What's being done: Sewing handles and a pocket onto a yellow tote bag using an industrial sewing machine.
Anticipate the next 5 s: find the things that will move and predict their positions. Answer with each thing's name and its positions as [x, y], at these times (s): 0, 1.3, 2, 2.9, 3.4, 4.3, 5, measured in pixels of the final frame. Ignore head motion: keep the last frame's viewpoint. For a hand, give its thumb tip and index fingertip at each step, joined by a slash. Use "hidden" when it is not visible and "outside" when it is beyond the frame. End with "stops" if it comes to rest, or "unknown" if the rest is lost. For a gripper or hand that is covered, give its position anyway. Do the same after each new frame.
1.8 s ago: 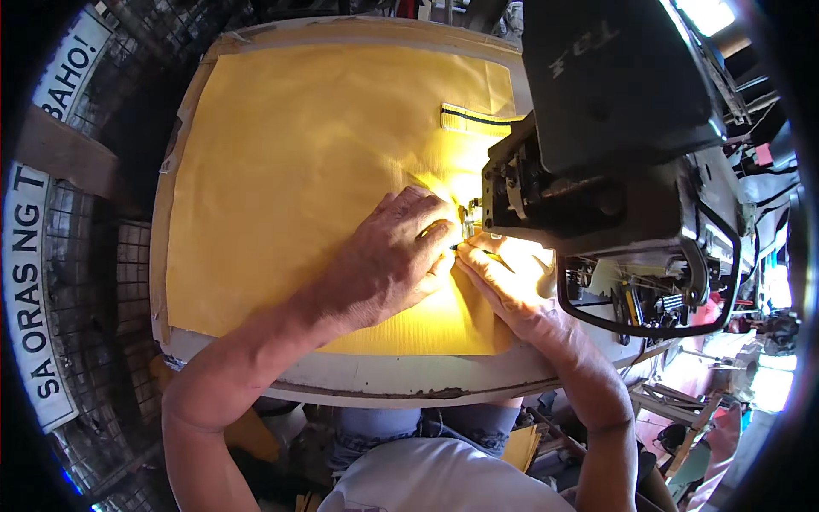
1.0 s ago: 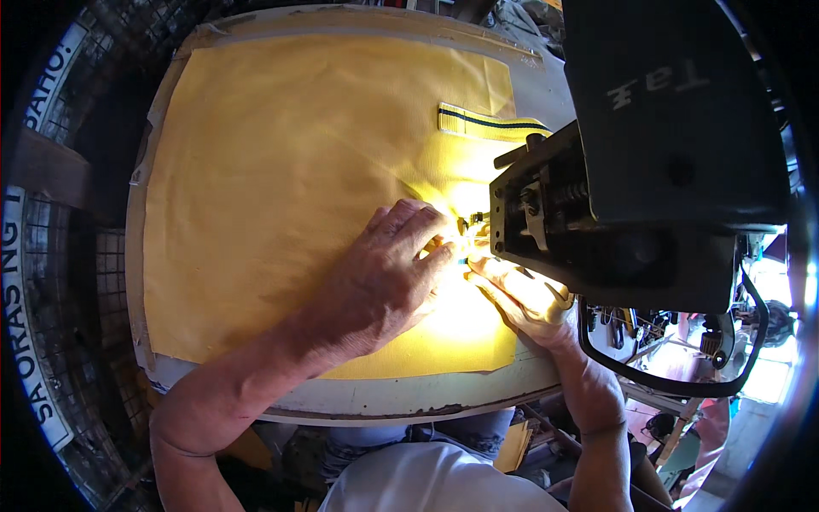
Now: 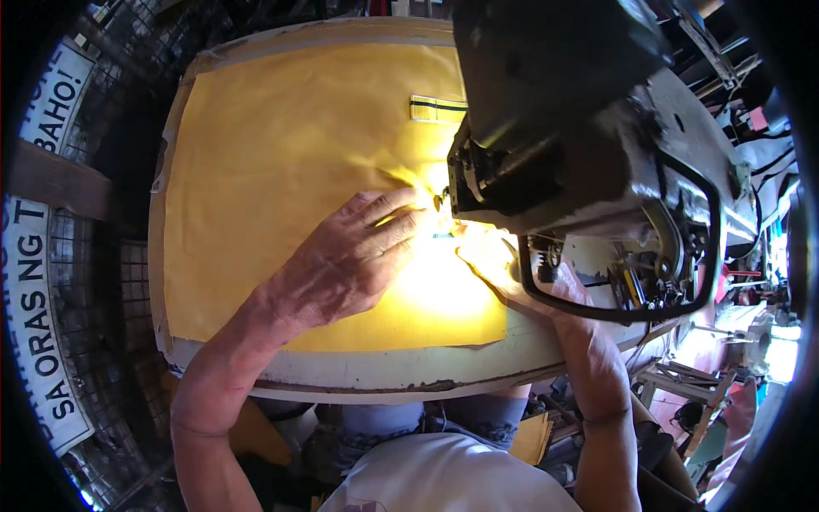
yellow tote bag panel with striped handle: [320, 192] [328, 204] [334, 189] [334, 171] [332, 180] [383, 312] [387, 297]
black sewing machine handwheel: hidden hidden hidden [754, 214] [753, 207] [763, 239] [763, 239]
left hand: [401, 258]/[422, 234] [392, 286]/[417, 232] [397, 278]/[423, 218] [398, 259]/[421, 208] [395, 260]/[417, 210] [437, 285]/[424, 226] [404, 267]/[416, 235]
right hand: [483, 258]/[477, 241] [477, 245]/[497, 246] [490, 246]/[496, 238] [745, 196]/[746, 175] [753, 172]/[752, 152] [748, 243]/[762, 230] [466, 269]/[453, 238]

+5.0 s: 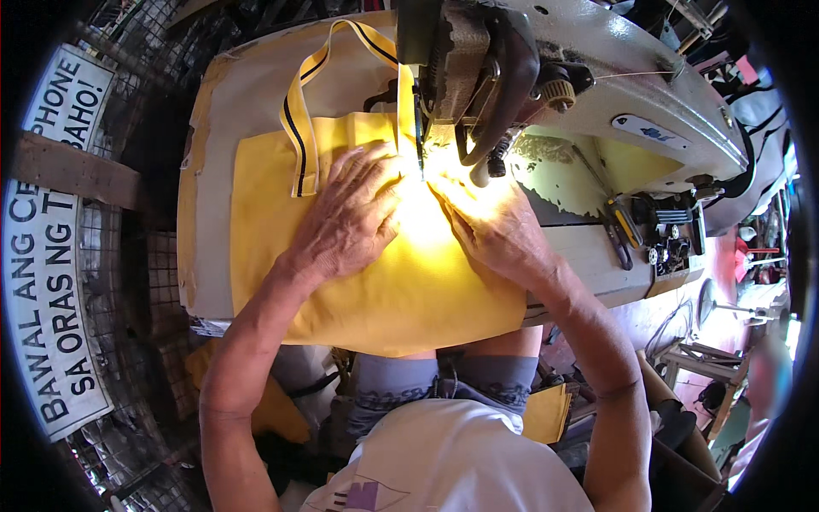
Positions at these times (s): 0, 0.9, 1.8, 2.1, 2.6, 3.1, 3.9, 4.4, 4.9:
yellow tote bag panel with striped handle: [384, 237] [390, 241] [386, 232] [383, 228] [372, 232] [368, 224] [369, 229] [373, 229] [366, 235]
dark thread snips: [618, 244] [618, 244] [618, 244] [618, 244] [618, 244] [618, 217] [374, 184] [520, 219] [622, 254]
left hand: [397, 209]/[405, 180] [401, 223]/[415, 179] [402, 210]/[414, 160] [402, 206]/[414, 155] [384, 179]/[388, 141] [355, 150]/[354, 143] [340, 154]/[334, 148] [323, 169]/[326, 141] [300, 336]/[287, 309]
right hand: [455, 211]/[438, 181] [457, 215]/[439, 182] [742, 124]/[741, 104] [742, 191]/[752, 180] [741, 157]/[745, 145] [609, 228]/[613, 205] [398, 200]/[407, 185] [574, 267]/[583, 242] [493, 327]/[476, 314]

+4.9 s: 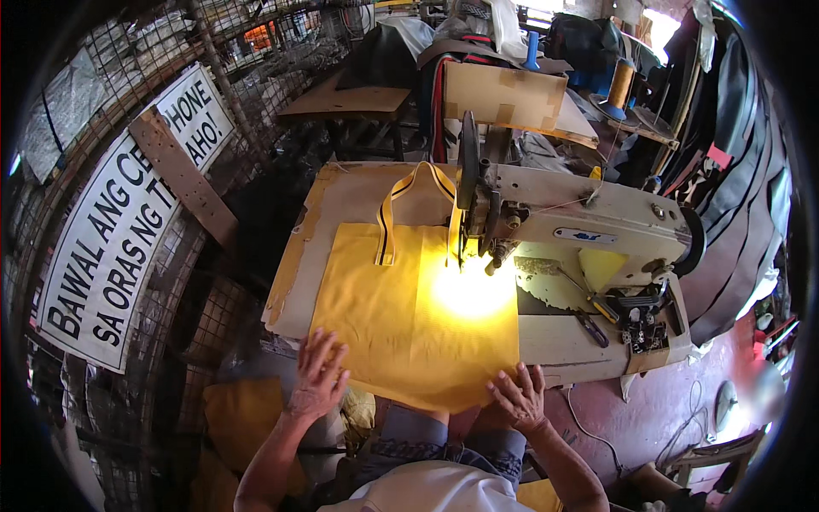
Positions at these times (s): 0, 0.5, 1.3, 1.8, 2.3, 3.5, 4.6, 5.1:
yellow tote bag panel with striped handle: [416, 314] [413, 322] [425, 300] [425, 299] [460, 319] [485, 326] [485, 316] [484, 318]
left hand: [348, 376]/[349, 349] [363, 423]/[360, 393] [344, 292]/[337, 282] [354, 341]/[359, 312] [487, 400]/[500, 384] [469, 316]/[461, 285] [457, 303]/[453, 266] [459, 298]/[457, 258]
right hand: [498, 401]/[485, 385] [494, 401]/[489, 381] [511, 308]/[525, 317] [515, 301]/[536, 292] [516, 358]/[535, 322] [555, 336]/[557, 312] [636, 297]/[641, 274] [691, 195]/[694, 196]

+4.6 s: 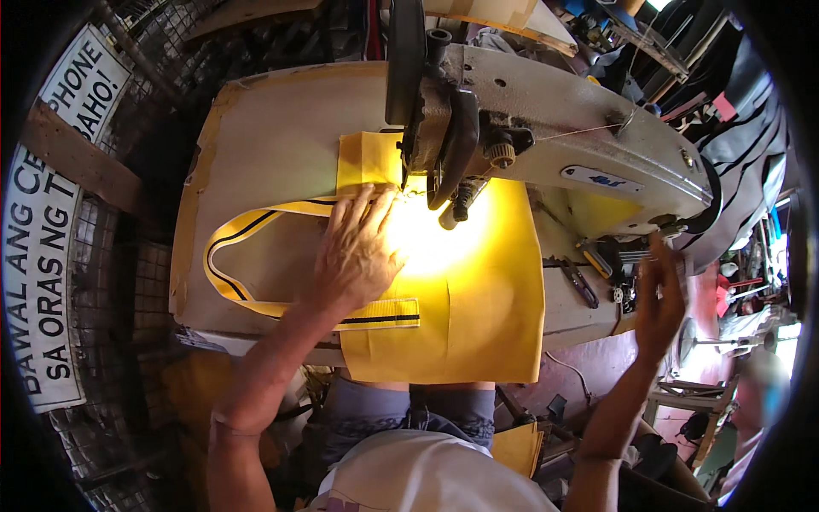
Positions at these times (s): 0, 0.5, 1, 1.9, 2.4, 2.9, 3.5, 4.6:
yellow tote bag panel with striped handle: [442, 269] [440, 271] [440, 270] [438, 272] [440, 270] [442, 269] [440, 270] [419, 217]
left hand: [402, 251]/[393, 201] [404, 243]/[398, 189] [402, 242]/[398, 187] [401, 238]/[397, 181] [401, 239]/[398, 182] [398, 230]/[395, 178] [376, 153]/[374, 135] [399, 263]/[396, 208]
right hand: [643, 260]/[654, 232] [696, 138]/[697, 140] [697, 139]/[699, 150] [716, 155]/[713, 148] [722, 202]/[711, 202] [656, 293]/[663, 282] [500, 352]/[570, 322] [458, 270]/[459, 238]

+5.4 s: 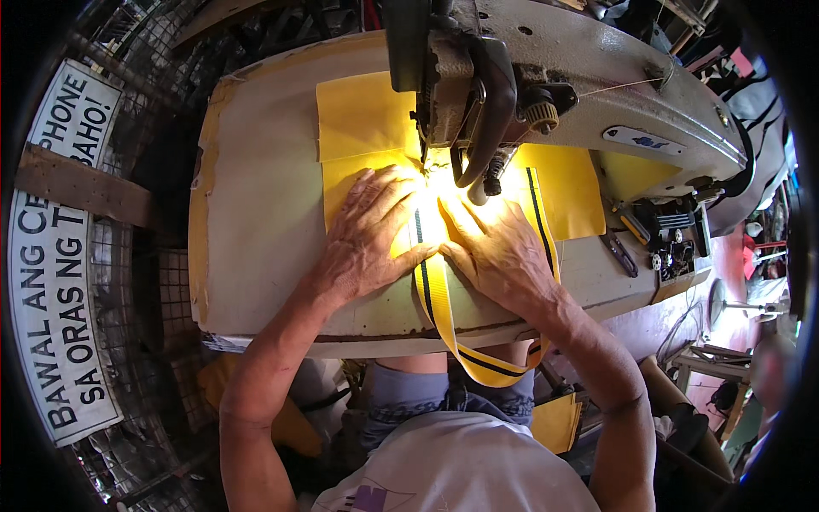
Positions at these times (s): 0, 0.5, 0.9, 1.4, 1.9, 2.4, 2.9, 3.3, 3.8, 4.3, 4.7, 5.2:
yellow tote bag panel with striped handle: [435, 186] [434, 189] [440, 183] [439, 182] [438, 183] [437, 182] [430, 177] [369, 181] [373, 181] [373, 180] [370, 177] [367, 171]
left hand: [434, 244]/[424, 189] [434, 258]/[423, 189] [431, 249]/[424, 181] [425, 226]/[418, 169] [426, 226]/[419, 171] [427, 226]/[420, 168] [376, 168]/[380, 127] [400, 264]/[359, 213] [420, 240]/[406, 191] [426, 248]/[419, 203] [443, 255]/[431, 211] [418, 247]/[414, 203]
right hand: [447, 247]/[452, 211] [449, 247]/[454, 209] [473, 239]/[468, 185] [751, 111]/[748, 98] [745, 172]/[748, 158] [735, 187]/[728, 184] [712, 197]/[716, 190] [566, 281]/[577, 247] [608, 224]/[616, 191] [637, 241]/[651, 217] [579, 241]/[589, 216] [514, 210]/[517, 203]

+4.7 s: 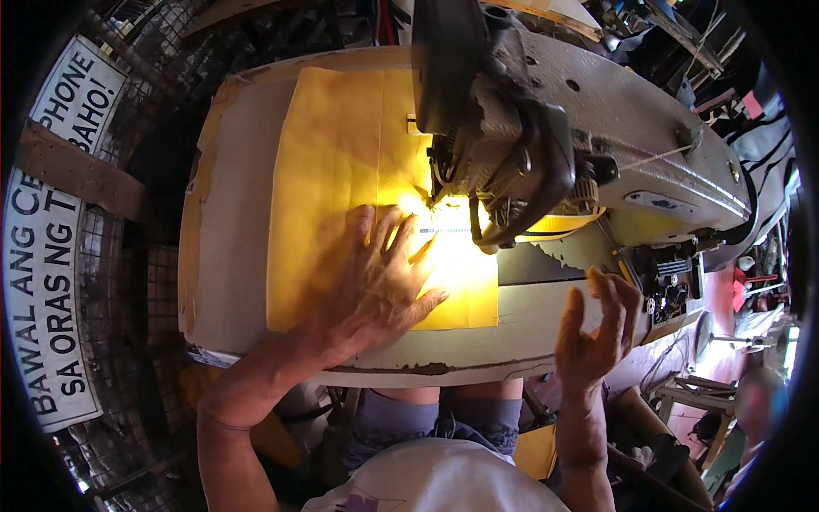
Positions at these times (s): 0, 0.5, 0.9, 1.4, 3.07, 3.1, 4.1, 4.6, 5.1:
yellow tote bag panel with striped handle: [374, 205] [372, 197] [373, 199] [375, 204] [380, 210] [380, 210] [378, 207] [373, 193] [377, 188]
left hand: [442, 291]/[434, 246] [417, 281]/[417, 236] [418, 281]/[418, 238] [419, 273]/[422, 230] [434, 283]/[433, 228] [434, 283]/[433, 228] [431, 288]/[427, 233] [430, 279]/[426, 223] [424, 259]/[420, 193]
right hand: [580, 289]/[594, 266] [522, 259]/[528, 253] [512, 261]/[523, 248] [453, 279]/[449, 247] [642, 286]/[654, 268] [642, 286]/[653, 269] [508, 296]/[513, 269] [460, 266]/[465, 242] [640, 282]/[657, 256]

